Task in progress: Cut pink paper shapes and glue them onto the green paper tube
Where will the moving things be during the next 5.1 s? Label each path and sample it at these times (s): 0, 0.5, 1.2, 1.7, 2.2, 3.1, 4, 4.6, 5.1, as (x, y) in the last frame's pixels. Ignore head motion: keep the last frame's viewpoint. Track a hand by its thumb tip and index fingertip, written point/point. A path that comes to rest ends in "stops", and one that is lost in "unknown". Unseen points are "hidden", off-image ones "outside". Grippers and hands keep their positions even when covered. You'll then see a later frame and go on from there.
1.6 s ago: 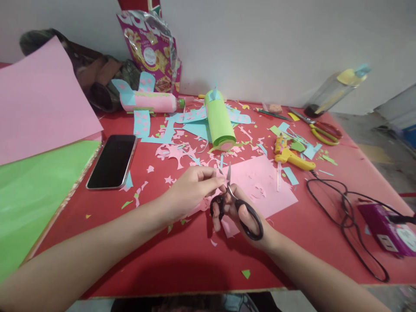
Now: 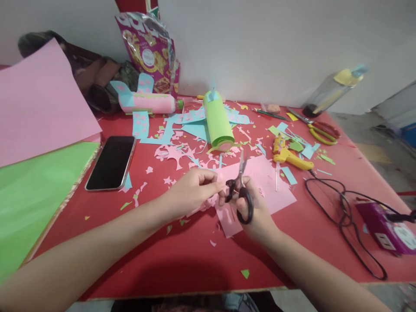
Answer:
black-handled scissors: (239, 185) (241, 185) (247, 182) (252, 182) (231, 191) (226, 193) (222, 197) (222, 195) (224, 191)
small pink paper cutout: (224, 188) (224, 201) (219, 190) (230, 192) (216, 166) (217, 176) (212, 178) (212, 176) (217, 176)
left hand: (227, 185)/(220, 200) (224, 205)/(214, 217) (220, 184)/(217, 194) (235, 192)/(225, 208) (217, 168)/(211, 183) (216, 176)/(207, 191) (210, 179)/(204, 193) (214, 178)/(208, 191) (219, 178)/(216, 193)
right hand: (237, 197)/(240, 191) (223, 202)/(238, 189) (229, 196)/(246, 187) (231, 193)/(249, 186) (238, 213)/(231, 198) (239, 213)/(227, 203) (233, 207)/(230, 205) (232, 207)/(229, 203) (237, 205)/(229, 203)

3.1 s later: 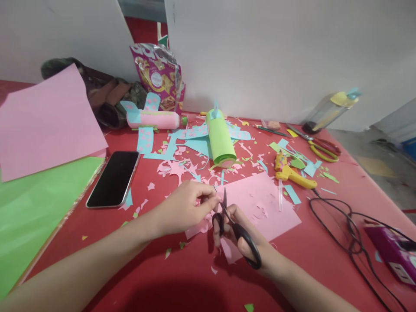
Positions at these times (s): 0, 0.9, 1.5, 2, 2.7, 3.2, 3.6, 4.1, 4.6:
small pink paper cutout: (218, 198) (214, 199) (213, 197) (219, 198) (221, 199) (222, 202) (222, 204) stops
left hand: (217, 198)/(208, 213) (212, 200)/(205, 215) (216, 199)/(209, 214) (221, 200)/(217, 217) (222, 197)/(222, 218) (224, 201)/(220, 228) (224, 202)/(216, 230) (222, 204)/(218, 229) (221, 203)/(214, 229)
right hand: (241, 242)/(229, 227) (236, 236)/(231, 230) (234, 235)/(231, 227) (239, 233)/(231, 227) (242, 232)/(232, 227) (239, 238)/(231, 231) (235, 238)/(228, 231) (232, 237)/(226, 232) (229, 236)/(225, 232)

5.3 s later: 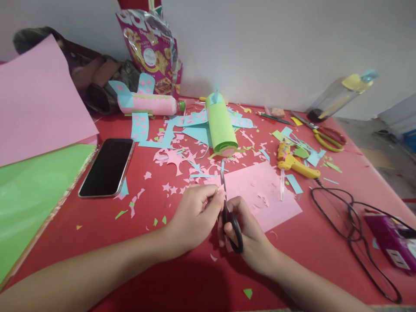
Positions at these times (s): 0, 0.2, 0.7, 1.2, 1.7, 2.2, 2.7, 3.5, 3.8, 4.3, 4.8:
black-handled scissors: (226, 208) (234, 199) (252, 190) (251, 193) (251, 193) (253, 191) (256, 189) (228, 207) stops
small pink paper cutout: (223, 192) (225, 193) (232, 206) (231, 209) (228, 205) (232, 205) (232, 205) (214, 172) (218, 181) (219, 183) (216, 185)
left hand: (223, 191)/(214, 214) (224, 194)/(217, 215) (233, 206)/(218, 221) (229, 212)/(212, 223) (225, 204)/(217, 215) (231, 205)/(221, 221) (230, 203)/(222, 220) (213, 172)/(203, 189) (215, 181)/(206, 196) (217, 184)/(205, 198) (215, 185)/(201, 199)
right hand: (228, 220)/(229, 217) (234, 210)/(237, 207) (232, 207)/(248, 196) (229, 211)/(246, 199) (229, 209)/(246, 199) (232, 205)/(250, 198) (234, 203)/(253, 196) (238, 227)/(231, 215) (242, 233)/(232, 217) (244, 233)/(233, 219) (240, 230)/(233, 221)

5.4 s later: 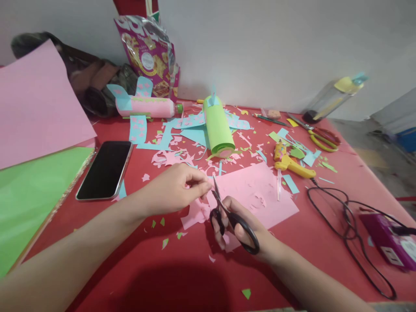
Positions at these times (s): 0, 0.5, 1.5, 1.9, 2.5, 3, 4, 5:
left hand: (212, 186)/(197, 198) (209, 186)/(194, 198) (209, 186)/(197, 199) (209, 185)/(194, 199) (208, 186)/(197, 199) (208, 185)/(196, 199) (213, 184)/(204, 200) (218, 186)/(213, 203)
right hand: (239, 228)/(228, 219) (235, 227)/(228, 220) (233, 225)/(230, 219) (234, 225)/(230, 219) (232, 224)/(230, 220) (230, 225)/(230, 218) (236, 222)/(230, 216) (236, 218)/(229, 215)

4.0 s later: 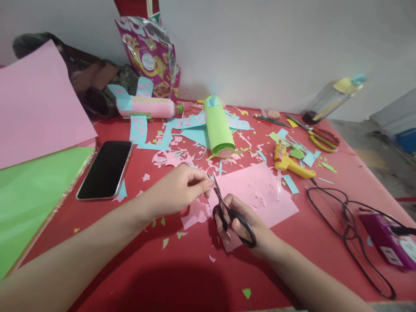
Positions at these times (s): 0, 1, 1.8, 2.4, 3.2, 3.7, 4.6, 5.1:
small pink paper cutout: (214, 183) (219, 186) (219, 192) (218, 189) (218, 192) (219, 194) stops
left hand: (214, 183)/(204, 200) (218, 186)/(213, 203) (219, 192)/(213, 212) (220, 189)/(217, 208) (219, 193)/(213, 216) (218, 192)/(212, 216) (218, 191)/(212, 213) (220, 195)/(216, 217)
right hand: (236, 221)/(230, 216) (236, 218)/(229, 215) (232, 224)/(225, 218) (237, 223)/(226, 219) (232, 224)/(225, 220) (225, 225)/(222, 221) (225, 222)/(222, 218) (234, 225)/(223, 220)

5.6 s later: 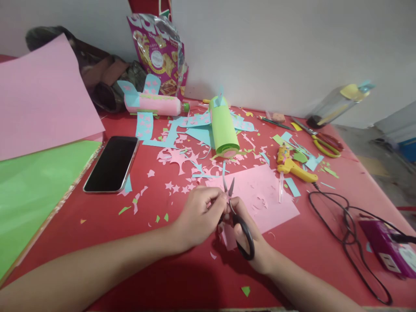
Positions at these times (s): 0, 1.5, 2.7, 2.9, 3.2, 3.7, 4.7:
black-handled scissors: (231, 210) (249, 191) (252, 194) stops
small pink paper cutout: (227, 196) (229, 201) (229, 201) (230, 202) (221, 193) (166, 183) hidden
left hand: (225, 195)/(221, 217) (226, 197)/(220, 214) (227, 201)/(220, 214) (227, 200)/(217, 214) (217, 194)/(207, 208) (158, 185)/(151, 184) (192, 205)/(194, 200)
right hand: (240, 224)/(228, 219) (233, 203)/(246, 200) (232, 202)/(251, 197) (232, 202)/(251, 198) (232, 204)/(251, 198) stops

